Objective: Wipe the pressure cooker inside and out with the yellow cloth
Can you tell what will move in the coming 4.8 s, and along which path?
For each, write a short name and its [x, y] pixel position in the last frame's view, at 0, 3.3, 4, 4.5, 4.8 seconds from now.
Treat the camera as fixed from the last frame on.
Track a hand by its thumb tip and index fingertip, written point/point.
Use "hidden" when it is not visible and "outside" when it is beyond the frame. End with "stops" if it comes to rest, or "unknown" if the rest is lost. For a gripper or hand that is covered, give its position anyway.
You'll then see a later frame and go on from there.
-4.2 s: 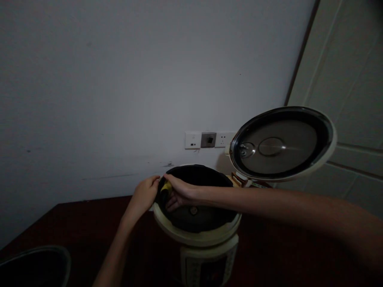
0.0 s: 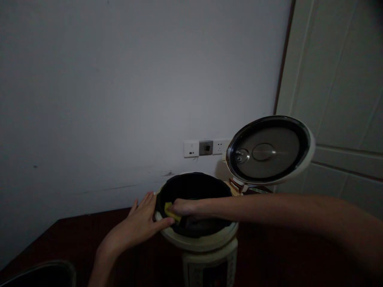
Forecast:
yellow cloth: [172, 212] [181, 186] [212, 224] [173, 185] [166, 205]
left hand: [170, 220]/[163, 194] [171, 228]/[172, 194] stops
right hand: [166, 213]/[166, 218] [192, 189]/[191, 195] [191, 230]/[198, 230] [175, 182]/[172, 183] [166, 198]/[168, 199]

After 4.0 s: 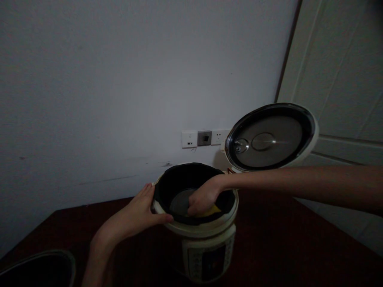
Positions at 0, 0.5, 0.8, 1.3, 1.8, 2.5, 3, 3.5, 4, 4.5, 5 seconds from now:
yellow cloth: [210, 211] [171, 176] [164, 195] [220, 199] [200, 167] [198, 195] [208, 181] [207, 174] [203, 163] [199, 171] [198, 142]
left hand: [170, 217]/[169, 183] [171, 218]/[169, 183] [169, 216]/[168, 183] [170, 217]/[170, 183] [169, 217]/[170, 181] [170, 215]/[167, 183] [175, 188]/[173, 169] [194, 178]/[194, 173] [208, 184]/[204, 164] [195, 163]/[189, 156] [160, 168]/[159, 165]
right hand: [189, 218]/[197, 218] [173, 172]/[170, 173] [164, 188]/[166, 189] [215, 197]/[219, 194] [211, 184]/[213, 183] [197, 194]/[193, 197] [211, 173]/[198, 175] [212, 160]/[205, 168] [206, 143]/[199, 148] [204, 143]/[193, 148] [201, 145]/[198, 139]

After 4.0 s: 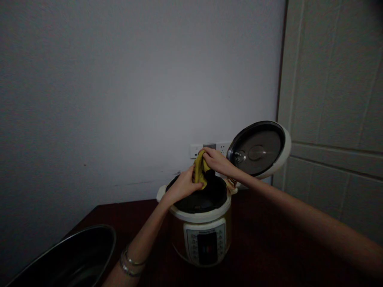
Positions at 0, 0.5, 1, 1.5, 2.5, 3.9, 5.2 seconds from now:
yellow cloth: [201, 169] [196, 174] [201, 153] [177, 175] [204, 207] [217, 181] [188, 170]
left hand: [203, 184]/[202, 170] [194, 168]/[192, 164] [171, 173]/[171, 171] [162, 180]/[168, 183] [165, 180]/[168, 182] [169, 183]/[169, 181] [160, 181]/[164, 180]
right hand: [203, 154]/[199, 158] [199, 154]/[192, 158] [203, 155]/[201, 151] [176, 181]/[174, 183] [212, 209]/[216, 215] [224, 190]/[217, 190] [189, 174]/[191, 171]

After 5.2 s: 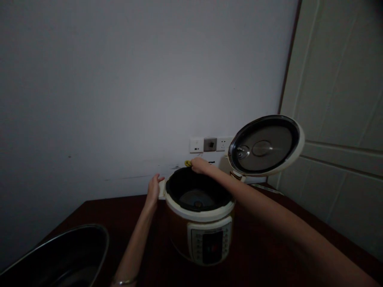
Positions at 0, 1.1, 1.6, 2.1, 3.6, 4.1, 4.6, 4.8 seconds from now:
yellow cloth: [189, 164] hidden [236, 167] hidden [219, 168] [219, 169] [239, 182] [243, 178]
left hand: [158, 176]/[162, 175] [153, 176]/[156, 172] [174, 183]/[176, 177] [196, 212]/[195, 206] [194, 209]/[192, 210] [193, 209]/[192, 208] [192, 207]/[193, 202] [197, 187]/[197, 174]

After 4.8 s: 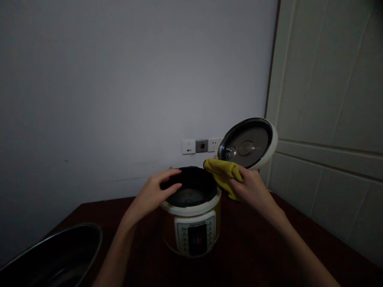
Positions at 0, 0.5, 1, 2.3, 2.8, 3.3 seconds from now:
yellow cloth: [224, 175] [219, 177] [203, 158] [188, 160] hidden hidden
left hand: [181, 184]/[183, 173] [210, 172]/[211, 170] [196, 157]/[205, 154] [185, 164]/[188, 164] unknown
right hand: [231, 178]/[225, 176] [224, 176]/[219, 166] [221, 184]/[214, 179] [221, 181]/[216, 174] [218, 186]/[213, 175] [218, 188]/[212, 176]

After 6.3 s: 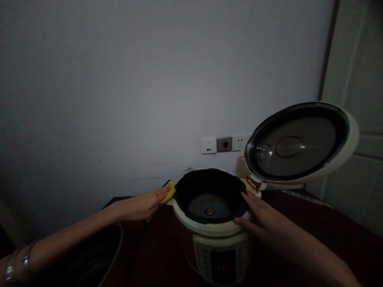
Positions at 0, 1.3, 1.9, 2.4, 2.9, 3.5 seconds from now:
yellow cloth: [167, 194] [168, 193] [168, 193] [152, 177] [156, 196] [171, 259]
left hand: [163, 202]/[177, 192] [168, 208]/[178, 190] [153, 214]/[174, 200] [149, 180]/[158, 176] unknown
right hand: [237, 218]/[239, 194] [236, 219]/[239, 196] [237, 219]/[238, 196] [236, 218]/[238, 197] [236, 219]/[237, 196] [229, 231]/[227, 186]

